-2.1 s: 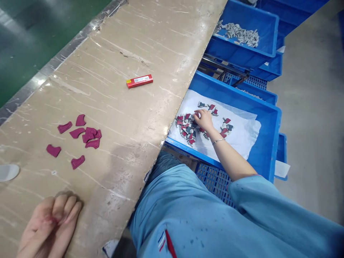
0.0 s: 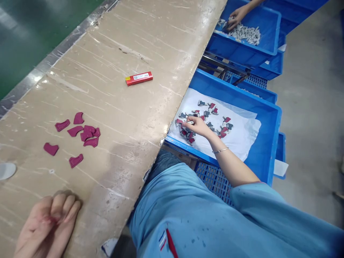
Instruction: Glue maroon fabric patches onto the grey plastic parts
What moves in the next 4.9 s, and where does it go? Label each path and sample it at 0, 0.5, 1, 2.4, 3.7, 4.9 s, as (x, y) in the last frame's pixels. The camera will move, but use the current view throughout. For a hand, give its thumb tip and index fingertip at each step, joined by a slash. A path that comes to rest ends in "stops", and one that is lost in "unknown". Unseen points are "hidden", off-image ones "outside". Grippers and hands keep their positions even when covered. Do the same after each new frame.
grey plastic part: (189, 123) (199, 123) (192, 117) hidden hidden hidden
right hand: (179, 121)/(188, 126) (208, 106)/(195, 124) (187, 115)/(190, 113) (188, 115)/(190, 111) (190, 122)/(187, 124) (192, 119)/(196, 119)

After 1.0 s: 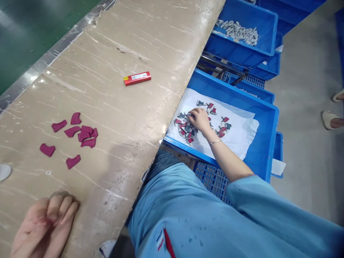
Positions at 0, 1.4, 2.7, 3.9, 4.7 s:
small stack of grey plastic parts: hidden hidden hidden (195, 120) (185, 124)
left hand: (65, 211)/(43, 227) (58, 214)/(40, 227) (63, 209)/(40, 227) (63, 211)/(42, 226) (55, 213)/(36, 228)
right hand: (186, 115)/(189, 113) (187, 115)/(189, 111) (189, 122)/(186, 124) (191, 119)/(195, 119) (185, 125)/(184, 122)

